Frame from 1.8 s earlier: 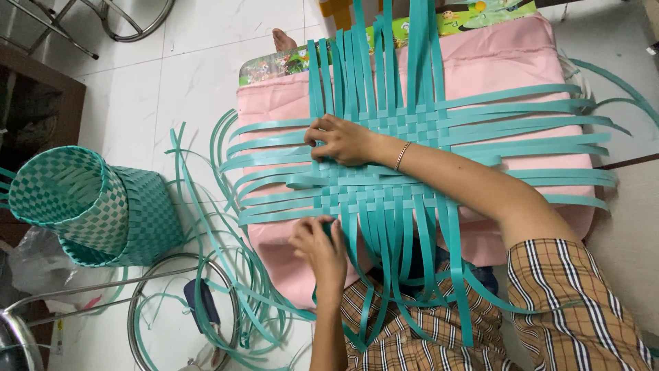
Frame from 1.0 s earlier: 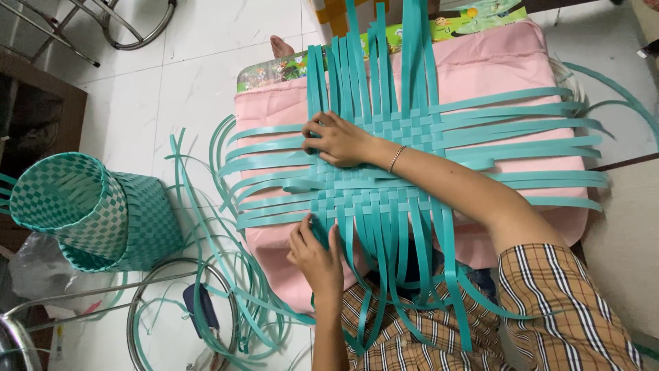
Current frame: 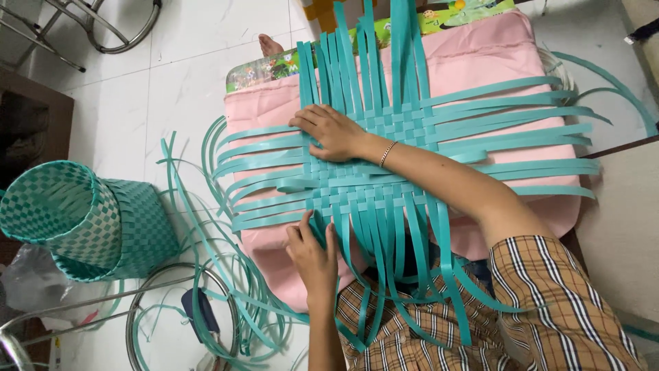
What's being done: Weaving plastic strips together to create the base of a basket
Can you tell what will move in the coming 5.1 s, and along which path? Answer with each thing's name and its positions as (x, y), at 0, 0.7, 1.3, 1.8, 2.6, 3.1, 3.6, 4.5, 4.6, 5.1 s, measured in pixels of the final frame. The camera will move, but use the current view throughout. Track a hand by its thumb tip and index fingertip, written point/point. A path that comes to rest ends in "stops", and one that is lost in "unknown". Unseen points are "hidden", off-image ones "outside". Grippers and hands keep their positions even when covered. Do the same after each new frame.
long teal plastic strip: hidden hidden hidden hidden (211, 244) (226, 262) (209, 265) (184, 276) (165, 285) (63, 269)
left hand: (333, 225)/(312, 211) (302, 234)/(287, 222) (361, 212)/(370, 185) (358, 204)/(374, 190) (223, 252)/(215, 252) (242, 266)/(237, 272) (207, 285)/(192, 273) (188, 288)/(189, 281) (170, 291)/(175, 282) (71, 281)/(82, 267)
right hand: (314, 145)/(293, 123) (445, 148)/(432, 120) (440, 207)/(425, 169) (440, 203)/(426, 172) (432, 192)/(440, 178) (431, 192)/(430, 174) (428, 190)/(433, 177) (437, 181)/(434, 168) stops

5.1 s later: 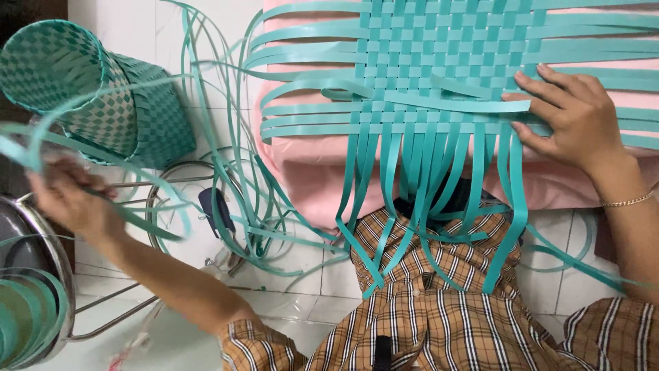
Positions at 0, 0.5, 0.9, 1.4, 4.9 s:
long teal plastic strip: (37, 155) (70, 162) (93, 166) (212, 175) outside
right hand: (516, 117)/(515, 97) (516, 120)/(514, 97) (516, 116)/(513, 93) (511, 106)/(515, 88) outside

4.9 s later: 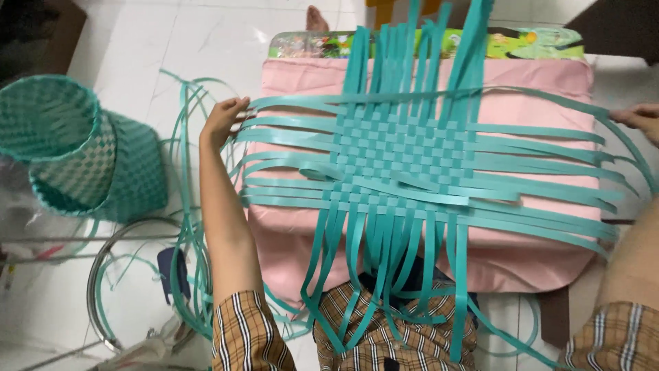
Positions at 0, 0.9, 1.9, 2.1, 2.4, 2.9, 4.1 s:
long teal plastic strip: (427, 95) (431, 94) (433, 124) (436, 126) (442, 126) (438, 126) (447, 120)
left hand: (246, 99)/(247, 109) (225, 93)/(228, 101) (219, 97)/(221, 92) (221, 94)/(221, 89) (226, 93)/(227, 90) (230, 97)/(232, 98) (244, 95)/(248, 102)
right hand: (616, 112)/(617, 119) (657, 109)/outside outside outside outside outside outside

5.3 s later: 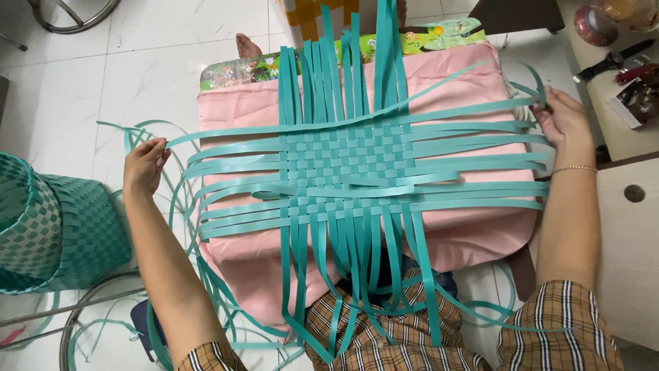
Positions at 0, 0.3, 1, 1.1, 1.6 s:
long teal plastic strip: (335, 125) (340, 121) (354, 123) stops
right hand: (548, 91)/(545, 90) (554, 86)/(548, 85) (544, 96)/(551, 86) (545, 92)/(550, 84) (511, 112)/(511, 96)

